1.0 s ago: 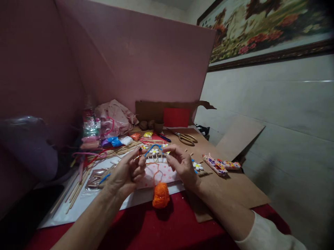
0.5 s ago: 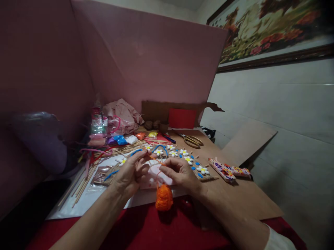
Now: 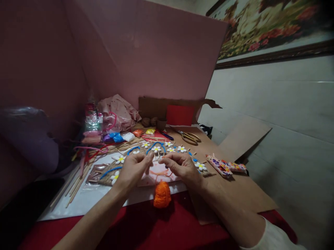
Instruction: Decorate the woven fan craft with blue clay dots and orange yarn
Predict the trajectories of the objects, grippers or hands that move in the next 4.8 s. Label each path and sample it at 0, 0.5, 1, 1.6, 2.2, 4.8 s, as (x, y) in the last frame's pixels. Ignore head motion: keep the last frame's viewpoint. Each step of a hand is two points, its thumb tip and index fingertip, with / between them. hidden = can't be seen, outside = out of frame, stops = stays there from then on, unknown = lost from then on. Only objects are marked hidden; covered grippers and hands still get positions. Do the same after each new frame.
strand of orange yarn: (156, 161) (162, 160) (164, 161) (161, 162) (162, 165) (157, 159)
left hand: (157, 155)/(153, 168) (160, 159)/(162, 163) (159, 161)/(157, 165) (162, 163)/(155, 169) (164, 163)/(158, 171) (157, 159)/(154, 165)
right hand: (163, 160)/(160, 164) (166, 155)/(164, 163) (166, 152)/(169, 160) (162, 157)/(166, 164) (161, 158)/(163, 163) unknown

